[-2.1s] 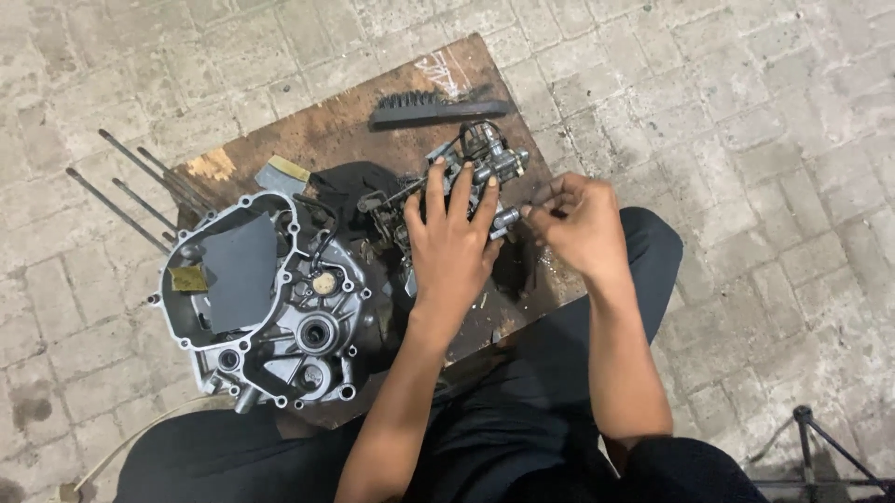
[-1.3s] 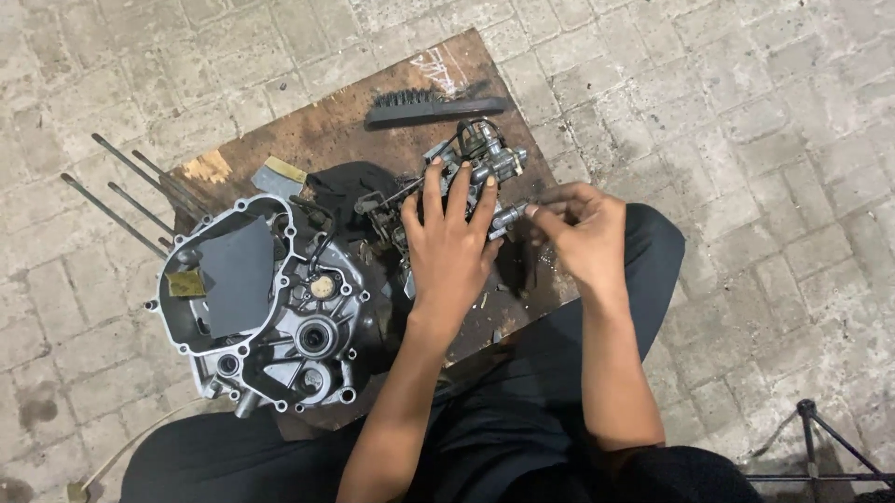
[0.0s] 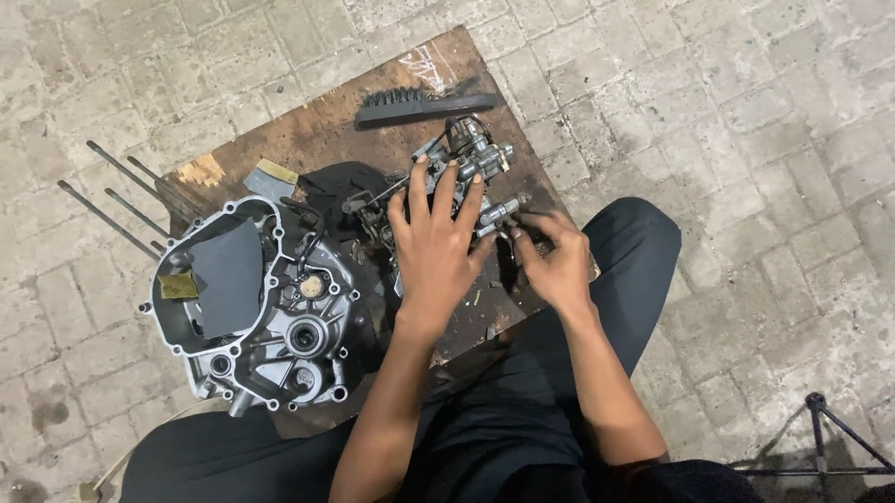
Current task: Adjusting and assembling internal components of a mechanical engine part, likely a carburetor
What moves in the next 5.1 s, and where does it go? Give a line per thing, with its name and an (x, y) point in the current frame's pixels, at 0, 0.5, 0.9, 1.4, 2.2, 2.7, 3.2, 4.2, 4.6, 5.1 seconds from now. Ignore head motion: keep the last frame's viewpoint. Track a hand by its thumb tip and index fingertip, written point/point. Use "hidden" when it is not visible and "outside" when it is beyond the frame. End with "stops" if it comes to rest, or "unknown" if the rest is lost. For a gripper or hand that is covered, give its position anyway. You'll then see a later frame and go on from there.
small brown sandpaper strip: (515, 228) (512, 236) (532, 235) (537, 224) (519, 230) (489, 213) (491, 215) (504, 203) (494, 212) (486, 208)
left hand: (489, 236)/(480, 183) (489, 219)/(492, 210) (526, 274)/(507, 213) (568, 317)/(543, 245) (529, 315)/(504, 315) (483, 296)/(466, 230) (481, 305)/(463, 233) (480, 312)/(458, 234) stops
right hand: (515, 231)/(516, 219) (509, 244)/(522, 232) (527, 248)/(530, 228) (554, 223)/(556, 209) (540, 237)/(542, 227) (500, 221)/(499, 217) (503, 225)/(502, 233) (511, 213)/(513, 214) (498, 223)/(503, 225) (496, 222)/(499, 218)

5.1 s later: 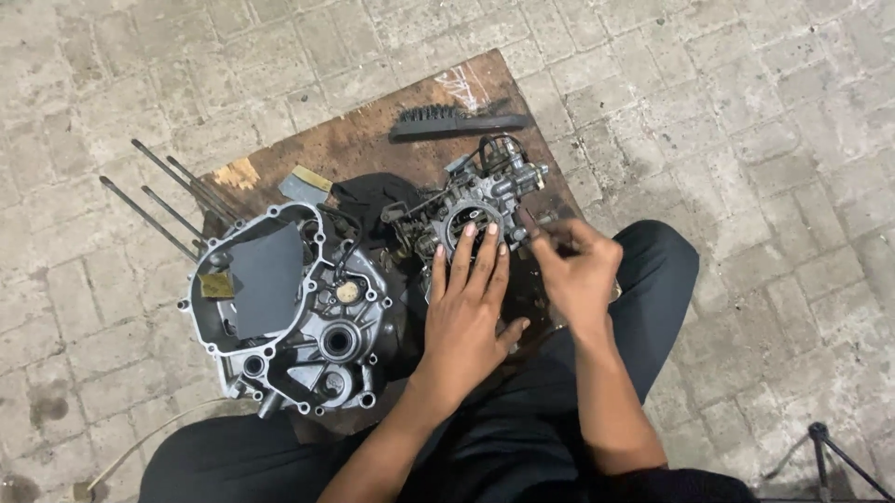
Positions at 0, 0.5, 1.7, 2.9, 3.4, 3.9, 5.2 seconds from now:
small brown sandpaper strip: (529, 222) (531, 218) (538, 230) (548, 227) (552, 223) (542, 241) (527, 247)
left hand: (522, 324)/(504, 247) (518, 327)/(504, 247) (516, 331)/(511, 238) (504, 308)/(501, 223) (506, 306)/(503, 223) (507, 303)/(509, 235) (494, 306)/(516, 254)
right hand: (538, 237)/(542, 232) (542, 229)/(542, 228) (534, 235)/(535, 240) (532, 228)/(547, 225) (537, 225)/(557, 219) (528, 243)/(541, 244) (516, 254)/(526, 249)

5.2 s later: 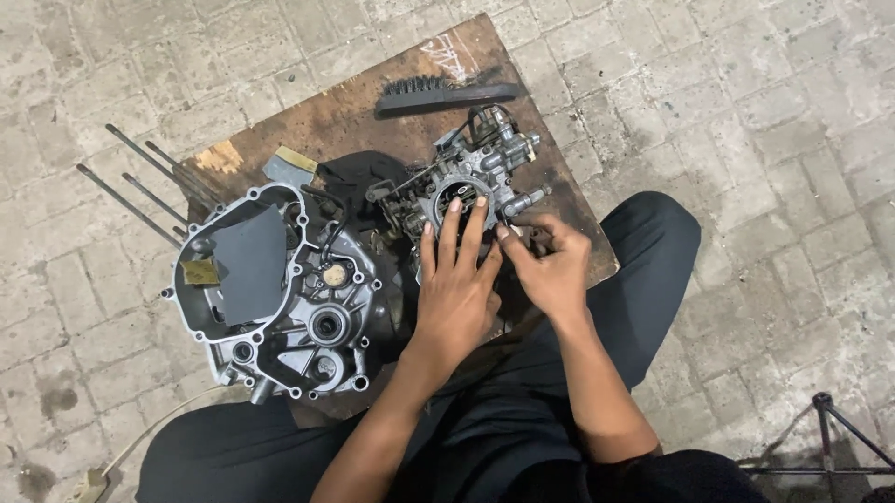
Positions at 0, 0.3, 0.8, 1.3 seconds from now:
left hand: (481, 287)/(501, 235) (483, 290)/(503, 232) (484, 293)/(497, 232) (484, 289)/(486, 267)

